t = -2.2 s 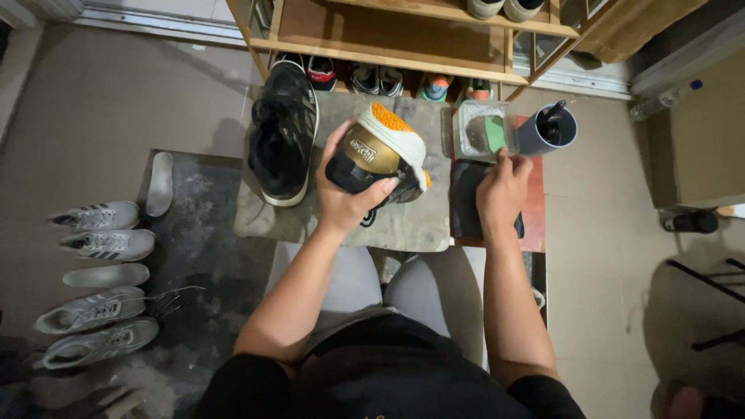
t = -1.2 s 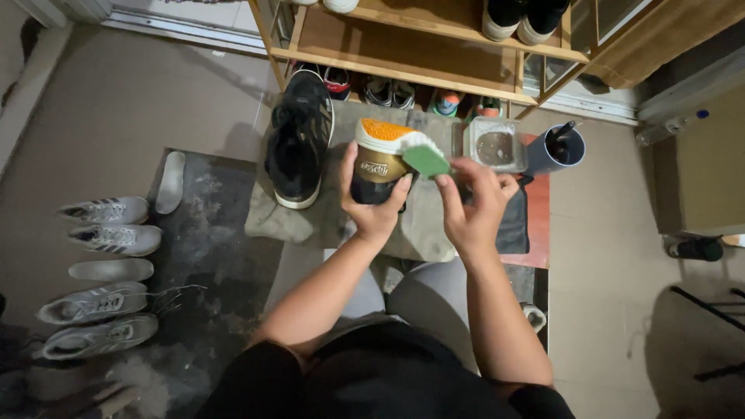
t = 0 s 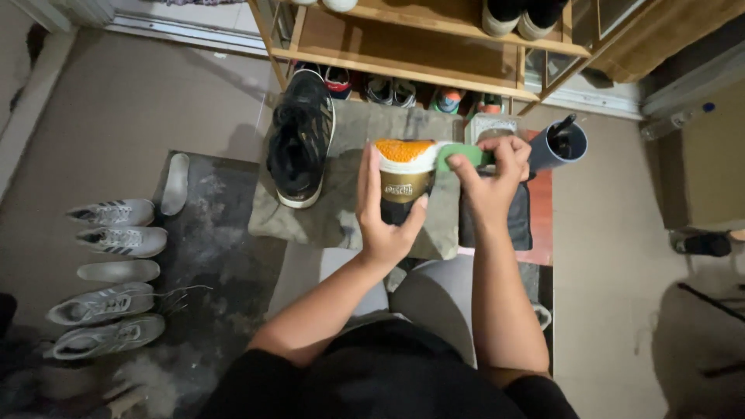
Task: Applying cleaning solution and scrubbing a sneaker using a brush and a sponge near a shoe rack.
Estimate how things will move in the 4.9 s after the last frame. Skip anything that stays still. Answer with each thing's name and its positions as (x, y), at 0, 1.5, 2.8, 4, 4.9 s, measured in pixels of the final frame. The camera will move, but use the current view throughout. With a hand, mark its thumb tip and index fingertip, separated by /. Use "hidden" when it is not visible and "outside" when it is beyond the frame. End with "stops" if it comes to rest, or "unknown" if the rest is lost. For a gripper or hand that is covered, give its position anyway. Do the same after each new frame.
black and gold sneaker with white and orange sole: (403, 177) (379, 197) (442, 177) (462, 172) (457, 170)
green scrub brush with white bristles: (463, 156) (411, 183) (499, 160) (509, 172) (496, 179)
left hand: (420, 196)/(369, 151) (397, 225)/(356, 171) (469, 196)/(464, 141) (485, 188)/(484, 142) (476, 193)/(475, 142)
right hand: (450, 157)/(479, 150) (382, 189)/(424, 174) (476, 150)/(513, 156) (490, 158)/(527, 155) (477, 179)/(517, 169)

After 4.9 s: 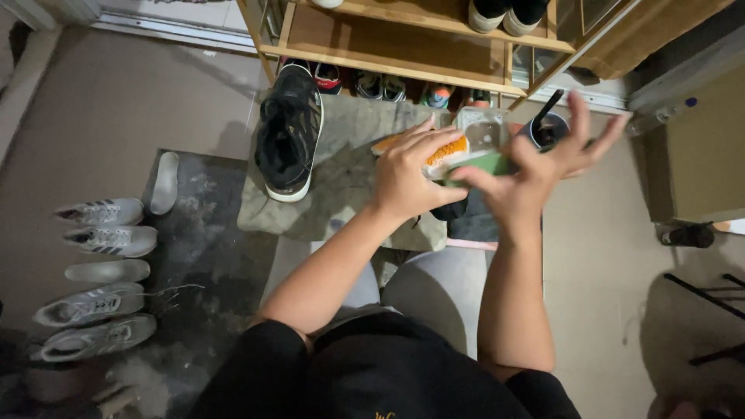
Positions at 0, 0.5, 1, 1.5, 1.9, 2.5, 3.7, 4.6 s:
black and gold sneaker with white and orange sole: (442, 161) (427, 165) (383, 177) (359, 187) (392, 160) (393, 152) (385, 158) (391, 156)
green scrub brush with white bristles: (480, 169) (487, 154) (418, 170) (386, 171) (405, 158) (371, 171) (399, 135) (399, 137)
left hand: (462, 184)/(460, 133) (454, 189)/(448, 138) (399, 207)/(383, 146) (346, 203)/(333, 167) (383, 191)/(372, 149) (382, 204)/(361, 152) (376, 183)/(357, 153) (386, 127)/(364, 149)
right hand: (460, 168)/(501, 159) (471, 150)/(500, 149) (403, 154)/(425, 163) (395, 177)/(397, 146) (409, 169)/(409, 144) (375, 184)/(372, 165) (400, 148)/(400, 126) (401, 149)/(403, 127)

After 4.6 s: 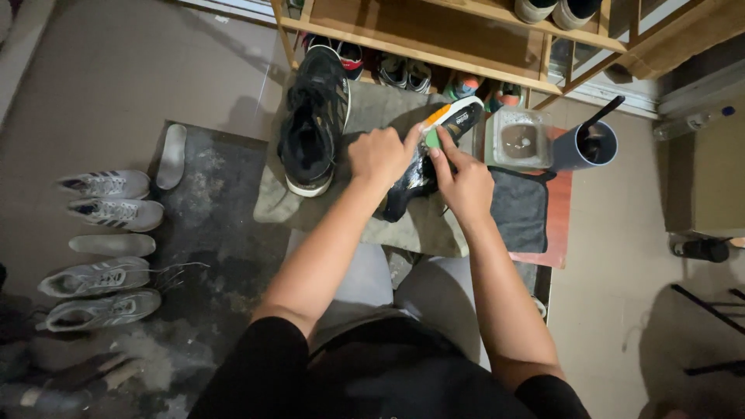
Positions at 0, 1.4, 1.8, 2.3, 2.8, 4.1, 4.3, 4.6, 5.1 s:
black and gold sneaker with white and orange sole: (421, 158) (415, 164) (410, 160) (418, 145) (418, 141) (409, 164) (417, 163) stops
green scrub brush with white bristles: (433, 140) (424, 138) (414, 142) (389, 164) (386, 165) (415, 144) (454, 114) (456, 114) (431, 128)
left hand: (421, 127)/(392, 148) (412, 202)/(382, 153) (412, 204)/(383, 153) (405, 199)/(380, 159) (407, 199)/(380, 159) (414, 205)/(385, 154) stops
right hand: (435, 153)/(439, 129) (429, 146)/(427, 133) (416, 152)/(423, 148) (391, 175)/(393, 164) (388, 181)/(390, 166) (418, 155)/(424, 151) (458, 125)/(459, 106) (461, 125)/(467, 124) (436, 138)/(437, 119)

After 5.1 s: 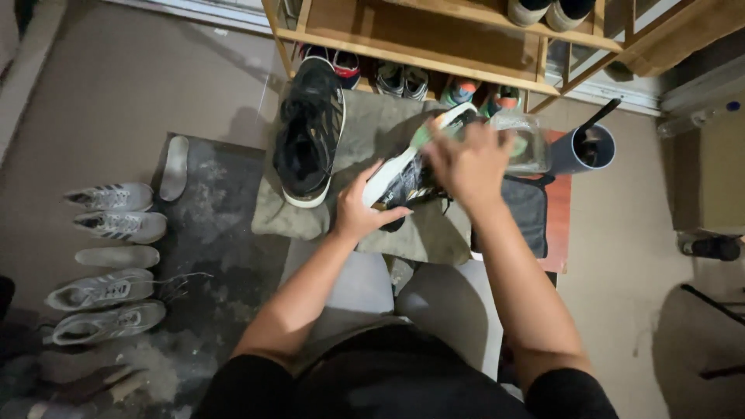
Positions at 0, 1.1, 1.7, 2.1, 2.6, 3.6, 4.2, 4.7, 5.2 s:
black and gold sneaker with white and orange sole: (410, 170) (417, 168) (419, 166) (420, 167) (421, 163) stops
green scrub brush with white bristles: (425, 137) (464, 112) (456, 103) (457, 105) (470, 97) (409, 160) (398, 170) (375, 207) (464, 178)
left hand: (408, 210)/(380, 161) (408, 210)/(381, 163) (408, 212)/(380, 164) (408, 212)/(380, 163) (409, 211)/(380, 164) (407, 211)/(379, 162) (407, 211)/(379, 163) (398, 224)/(380, 167) (399, 194)/(379, 162)
right hand: (431, 147)/(430, 128) (467, 125)/(467, 106) (458, 116)/(457, 102) (458, 120)/(456, 105) (480, 110)/(482, 99) (415, 179)/(412, 154) (399, 193)/(404, 173) (384, 219)/(378, 200) (442, 189)/(458, 178)

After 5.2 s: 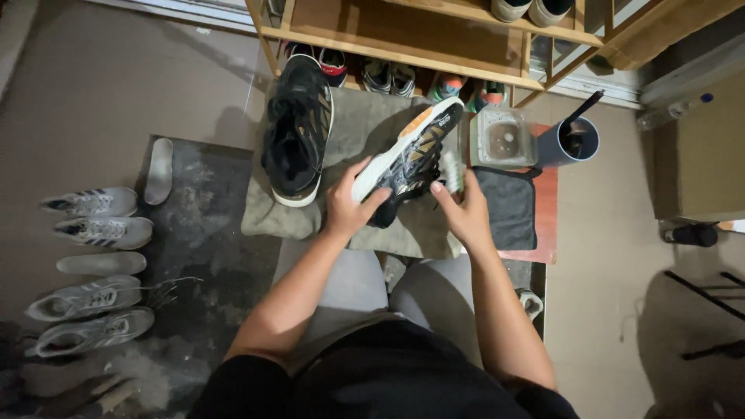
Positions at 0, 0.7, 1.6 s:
black and gold sneaker with white and orange sole: (409, 157) (396, 173) (424, 143)
green scrub brush with white bristles: (453, 173) (414, 81) (387, 154)
left hand: (390, 191)/(369, 160) (360, 181)/(368, 159) (346, 175)/(360, 164)
right hand: (432, 185)/(447, 173) (411, 93)/(432, 67) (383, 167)/(392, 164)

